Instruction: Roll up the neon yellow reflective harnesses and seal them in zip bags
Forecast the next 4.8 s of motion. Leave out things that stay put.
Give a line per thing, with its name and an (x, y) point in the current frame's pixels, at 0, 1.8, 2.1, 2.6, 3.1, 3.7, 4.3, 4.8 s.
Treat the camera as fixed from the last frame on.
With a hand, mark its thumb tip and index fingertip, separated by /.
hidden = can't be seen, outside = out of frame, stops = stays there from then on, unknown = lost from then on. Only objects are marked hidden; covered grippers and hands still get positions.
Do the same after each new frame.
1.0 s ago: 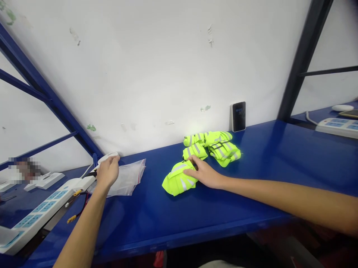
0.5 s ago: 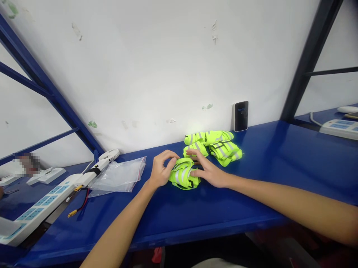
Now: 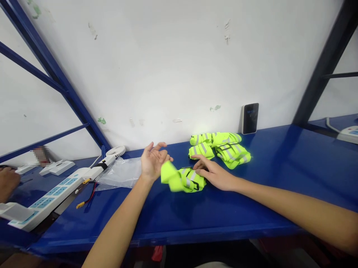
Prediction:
neon yellow reflective harness: (183, 179) (186, 192) (180, 194) (197, 193) (205, 197) (203, 199) (206, 198) (206, 200)
left hand: (158, 144)/(168, 148) (185, 160)/(184, 160) (176, 150)/(181, 151) (190, 163)/(181, 144) (184, 154)/(184, 154) (186, 157)/(191, 157) (194, 165)/(194, 158) (192, 164)/(191, 156)

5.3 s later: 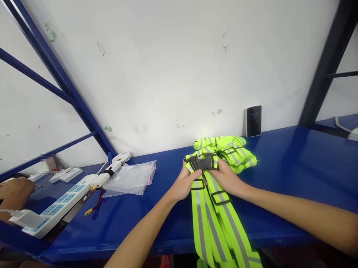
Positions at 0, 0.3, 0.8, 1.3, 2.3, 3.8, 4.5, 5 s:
left hand: (202, 170)/(198, 158) (200, 168)/(196, 156) (197, 166)/(193, 156) (198, 167)/(194, 159) (202, 169)/(207, 169) (199, 167)/(197, 158) stops
right hand: (205, 166)/(200, 160) (204, 169)/(199, 158) (204, 169)/(205, 165) (203, 168)/(202, 159) (205, 163)/(213, 168) (205, 165)/(200, 154) (204, 173)/(197, 157) (205, 168)/(200, 164)

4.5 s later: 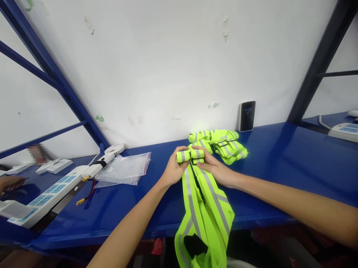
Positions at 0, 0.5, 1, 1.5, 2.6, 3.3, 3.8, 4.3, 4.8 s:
neon yellow reflective harness: (204, 197) (204, 198) (205, 195) (201, 190) (204, 198) (204, 196) (208, 194) (210, 190) (202, 192)
left hand: (192, 161)/(190, 150) (194, 163)/(191, 151) (194, 157)/(186, 145) (190, 155)/(187, 147) (196, 170)/(197, 161) (193, 166)/(192, 161) (193, 168)/(192, 163) (192, 164)/(192, 156) (193, 164)/(191, 153)
right hand: (198, 164)/(192, 149) (199, 159)/(194, 156) (204, 155)/(201, 141) (198, 158)/(194, 148) (198, 167)/(196, 159) (204, 163)/(199, 157) (208, 161)/(203, 155) (208, 160)/(204, 152) (204, 166)/(192, 145)

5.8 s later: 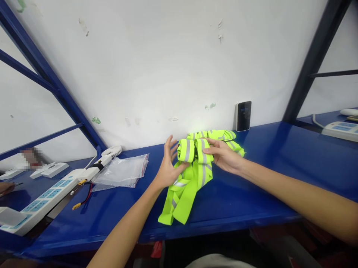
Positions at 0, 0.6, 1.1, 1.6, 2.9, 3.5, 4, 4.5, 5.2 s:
neon yellow reflective harness: (189, 171) (204, 187) (197, 174) (190, 170) (188, 168) (192, 158) (191, 162) (193, 155) (195, 155)
left hand: (190, 164)/(175, 136) (205, 177)/(203, 158) (194, 161)/(192, 150) (189, 156)/(185, 149) (180, 165)/(190, 154) (195, 162)/(191, 152) (186, 151)/(194, 152) (192, 166)/(183, 144) (192, 167)/(176, 142)
right hand: (202, 152)/(198, 141) (204, 154)/(198, 145) (200, 154)/(196, 135) (197, 159)/(197, 141) (202, 153)/(193, 147) (199, 162)/(198, 143) (200, 163)/(194, 147) (201, 155)/(197, 140) (198, 163)/(193, 143)

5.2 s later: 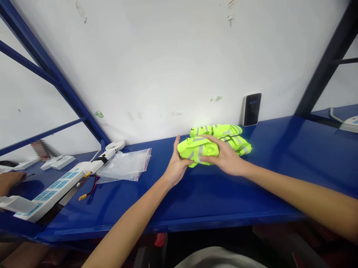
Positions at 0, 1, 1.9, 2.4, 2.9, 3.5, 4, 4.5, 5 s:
neon yellow reflective harness: (197, 150) (198, 154) (200, 154) (200, 159) (202, 159) (203, 156) (202, 155) (201, 157) (204, 158)
clear plastic zip bag: hidden (142, 156) (164, 158) (166, 159) (167, 161) (172, 162) (172, 164) stops
left hand: (195, 162)/(179, 136) (157, 165)/(159, 141) (197, 169)/(195, 138) (192, 170)/(192, 141) (195, 176)/(200, 148) (202, 173)/(206, 148) (204, 172)/(211, 144) (206, 175)/(196, 139) (209, 173)/(199, 141)
right hand: (201, 158)/(196, 138) (202, 159)/(202, 140) (202, 159)/(198, 139) (203, 163)/(193, 146) (201, 162)/(194, 147) (203, 159)/(199, 142) (204, 147)/(201, 142) (206, 144)/(197, 141) (207, 143)/(198, 140)

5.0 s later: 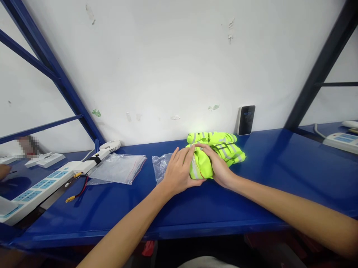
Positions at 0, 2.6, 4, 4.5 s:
neon yellow reflective harness: (200, 164) (185, 194) (194, 205) (193, 203)
clear plastic zip bag: (171, 167) (183, 193) (192, 205) (191, 205)
left hand: (204, 179)/(196, 147) (184, 159)/(186, 167) (191, 166)/(189, 169) (192, 167)/(188, 172)
right hand: (203, 149)/(195, 145) (194, 157)/(187, 160) (194, 168)/(194, 173) (193, 168)/(195, 174)

